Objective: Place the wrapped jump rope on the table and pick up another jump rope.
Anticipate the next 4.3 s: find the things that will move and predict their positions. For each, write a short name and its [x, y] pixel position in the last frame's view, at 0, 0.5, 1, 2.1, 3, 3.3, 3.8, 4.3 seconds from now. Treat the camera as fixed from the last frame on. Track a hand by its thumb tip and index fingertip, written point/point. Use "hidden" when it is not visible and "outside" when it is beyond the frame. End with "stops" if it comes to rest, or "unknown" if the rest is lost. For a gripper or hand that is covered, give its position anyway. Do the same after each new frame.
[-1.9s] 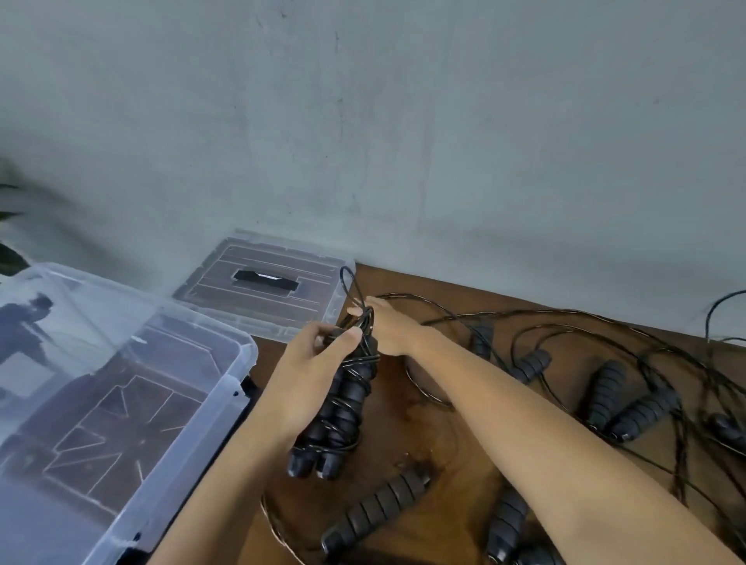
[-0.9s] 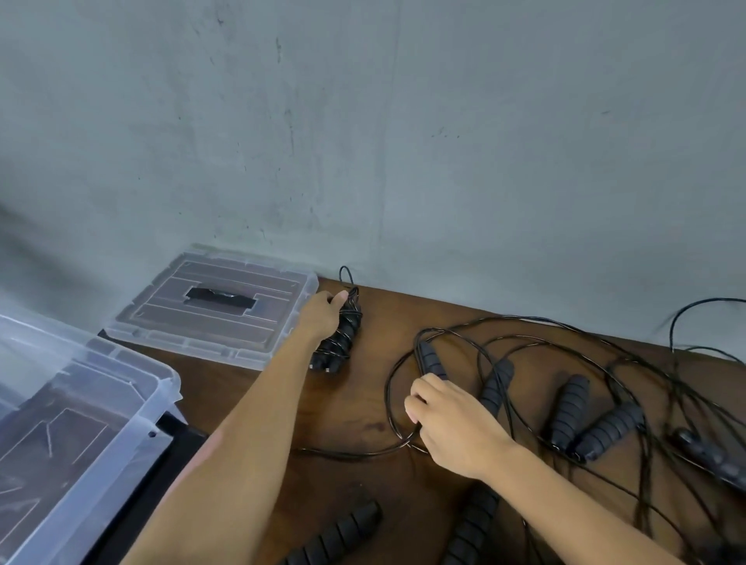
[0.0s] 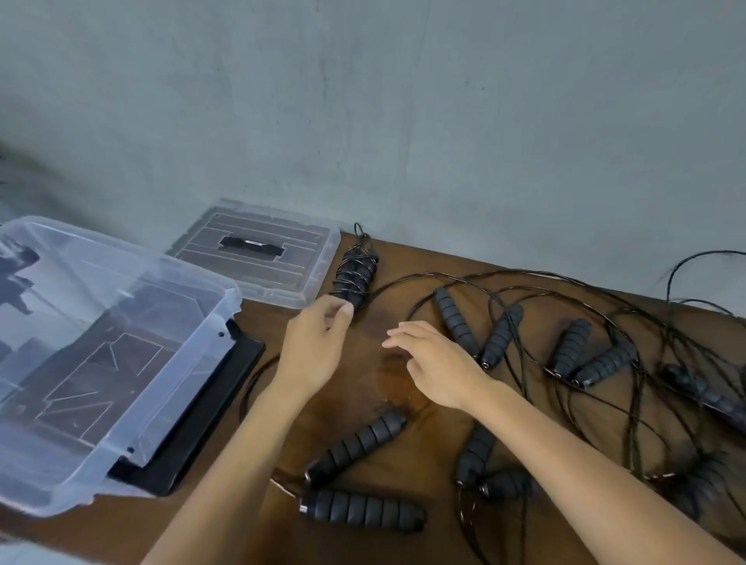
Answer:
black jump rope with foam handles: [359, 478] [359, 478] [381, 464] [477, 337] [422, 308] [416, 294] [389, 263] [406, 262]
left hand: [347, 305]/[353, 307] [388, 482]/[372, 419] [372, 515]/[373, 480] [514, 361]/[524, 336] [432, 339]/[462, 320] [399, 343]/[451, 341] [411, 311]/[437, 315] [442, 317]/[474, 325]
right hand: [414, 354]/[384, 337] [431, 419]/[400, 399] [469, 424]/[437, 405] [533, 331]/[530, 292] [409, 245]/[417, 224] [396, 231]/[405, 208] [444, 306]/[395, 301] [457, 475]/[488, 511]

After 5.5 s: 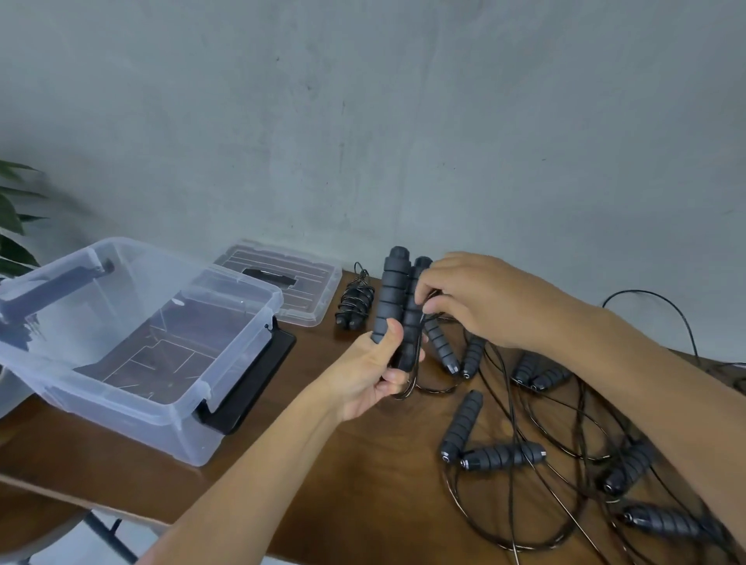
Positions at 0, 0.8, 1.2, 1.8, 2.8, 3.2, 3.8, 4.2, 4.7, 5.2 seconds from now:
black jump rope with foam handles: [400, 309] [441, 376] [417, 331] [361, 296] [365, 287] [381, 300] [411, 327] [376, 284] [356, 265] [350, 257]
left hand: [403, 309]/[425, 340] [441, 412]/[423, 428] [417, 363]/[416, 354] [380, 312]/[391, 318] [374, 296]/[379, 321] [390, 299]/[388, 345] [401, 349]/[384, 362] [363, 294]/[377, 314] [357, 270]/[365, 273] [357, 263]/[358, 262]
right hand: [424, 301]/[421, 305] [374, 348]/[392, 329] [430, 331]/[438, 333] [406, 339]/[413, 358] [380, 308]/[362, 309] [376, 270]/[364, 264] [373, 279]/[384, 270] [400, 273]/[402, 279] [386, 276]/[379, 276] [419, 300]/[409, 303]

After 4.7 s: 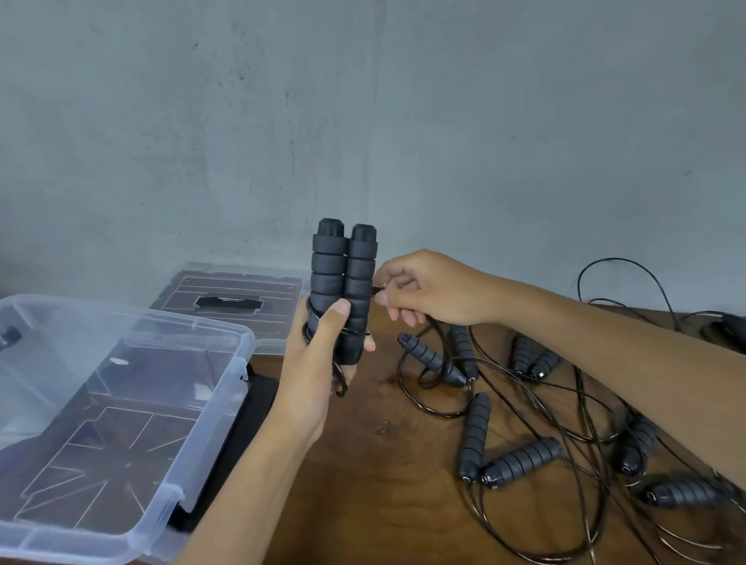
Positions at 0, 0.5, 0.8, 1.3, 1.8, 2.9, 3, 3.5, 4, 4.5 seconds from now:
black jump rope with foam handles: [342, 289] [332, 282] [328, 284] [324, 225] [346, 215] [359, 268] [359, 267] [399, 279] [450, 329] [435, 285]
black jump rope with foam handles: [431, 359] [431, 359] [419, 358] [462, 366] [430, 370] stops
left hand: [346, 298]/[353, 296] [344, 290]/[341, 285] [333, 297]/[336, 287] [335, 241]/[330, 240] [355, 232]/[353, 232] [360, 270]/[364, 274] [364, 270]/[367, 273] [405, 294]/[391, 297] [444, 352]/[430, 341] [428, 310]/[438, 296]
right hand: [378, 296]/[369, 297] [410, 309]/[399, 314] [414, 366]/[417, 357] [465, 390]/[446, 370] [482, 342]/[458, 357] [444, 292]/[437, 298] [459, 296]/[448, 304] [462, 262]/[445, 274] [432, 278]/[430, 271] [469, 280]/[477, 295]

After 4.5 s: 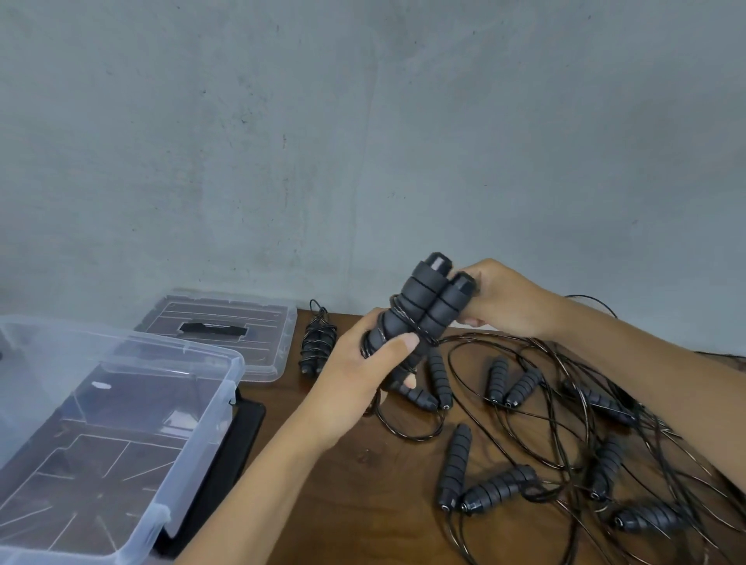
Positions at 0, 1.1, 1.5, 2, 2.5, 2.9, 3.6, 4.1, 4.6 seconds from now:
black jump rope with foam handles: [417, 315] [406, 333] [434, 347] [407, 339] [357, 333] [376, 338] [461, 375] [477, 378] [441, 344]
left hand: [411, 336]/[419, 324] [405, 344]/[399, 348] [429, 366]/[424, 352] [407, 363]/[415, 345] [357, 336]/[369, 343] [379, 344]/[385, 340] [447, 395]/[442, 391] [455, 414]/[467, 364] [425, 375]/[426, 329]
right hand: [447, 311]/[454, 324] [474, 309]/[429, 307] [446, 285]/[430, 291] [431, 311]/[431, 326] [458, 294]/[465, 319] [456, 280]/[452, 284] [459, 307]/[468, 293] [459, 326]/[446, 316] [453, 326]/[445, 331]

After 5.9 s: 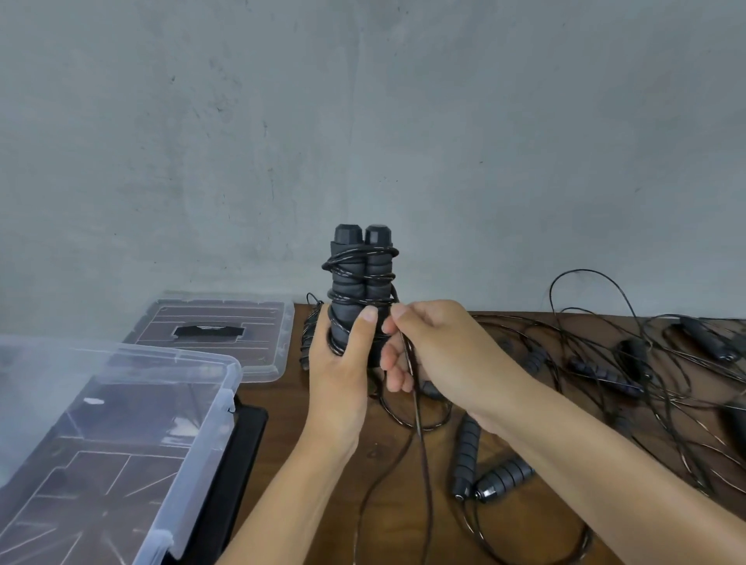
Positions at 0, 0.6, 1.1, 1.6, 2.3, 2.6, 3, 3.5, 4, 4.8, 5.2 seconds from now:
black jump rope with foam handles: [361, 291] [352, 292] [378, 283] [370, 290] [366, 303] [364, 301] [350, 305] [345, 312] [366, 316] [366, 305] [371, 299]
left hand: [371, 304]/[375, 307] [367, 305]/[378, 316] [407, 342]/[424, 329] [411, 334]/[394, 310] [412, 340]/[408, 347] [402, 334]/[404, 322] [390, 330]/[385, 314] [400, 331]/[405, 340] [401, 324]/[421, 337] [416, 338]/[431, 336] [414, 345]/[424, 337]
right hand: [398, 305]/[382, 335] [389, 334]/[371, 367] [428, 313]/[405, 342] [427, 330]/[405, 360] [421, 344]/[413, 375] [425, 334]/[417, 364] [404, 345]/[402, 356] [398, 365]/[402, 365] [399, 391]/[405, 392] [393, 411]/[389, 409] [367, 420]/[383, 432]

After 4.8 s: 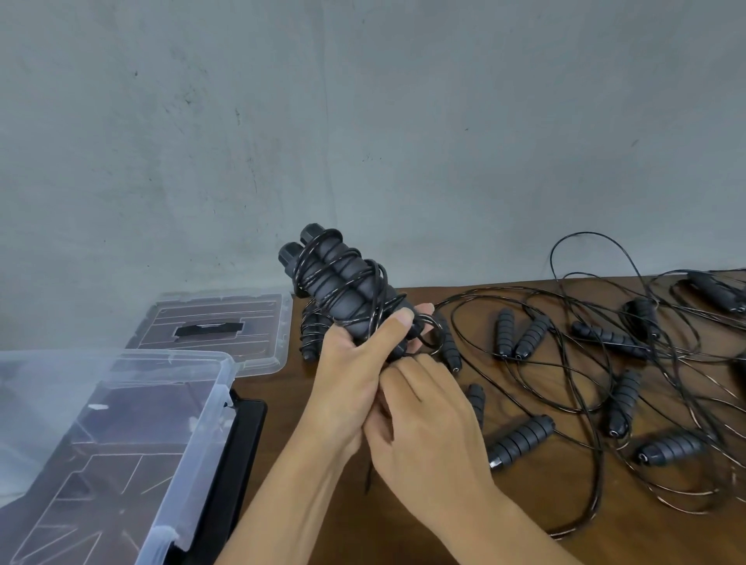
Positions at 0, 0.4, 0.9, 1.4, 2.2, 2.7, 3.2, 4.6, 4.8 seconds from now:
black jump rope with foam handles: [346, 289] [351, 283] [336, 299] [351, 298] [364, 301] [350, 297] [341, 315] [424, 310] [437, 306]
left hand: [401, 318]/[417, 314] [400, 325]/[411, 316] [393, 322]/[389, 332] [399, 307]/[404, 314] [413, 341]/[408, 331] [401, 327]/[387, 318] [390, 309]/[394, 326] [476, 311]/[473, 317] [490, 313]/[483, 316]
right hand: [382, 393]/[378, 391] [355, 404]/[370, 415] [367, 399]/[359, 383] [365, 391]/[378, 409] [420, 347]/[437, 355] [430, 312]/[439, 332] [396, 352]/[392, 321] [478, 352]/[496, 302] [496, 336]/[494, 323]

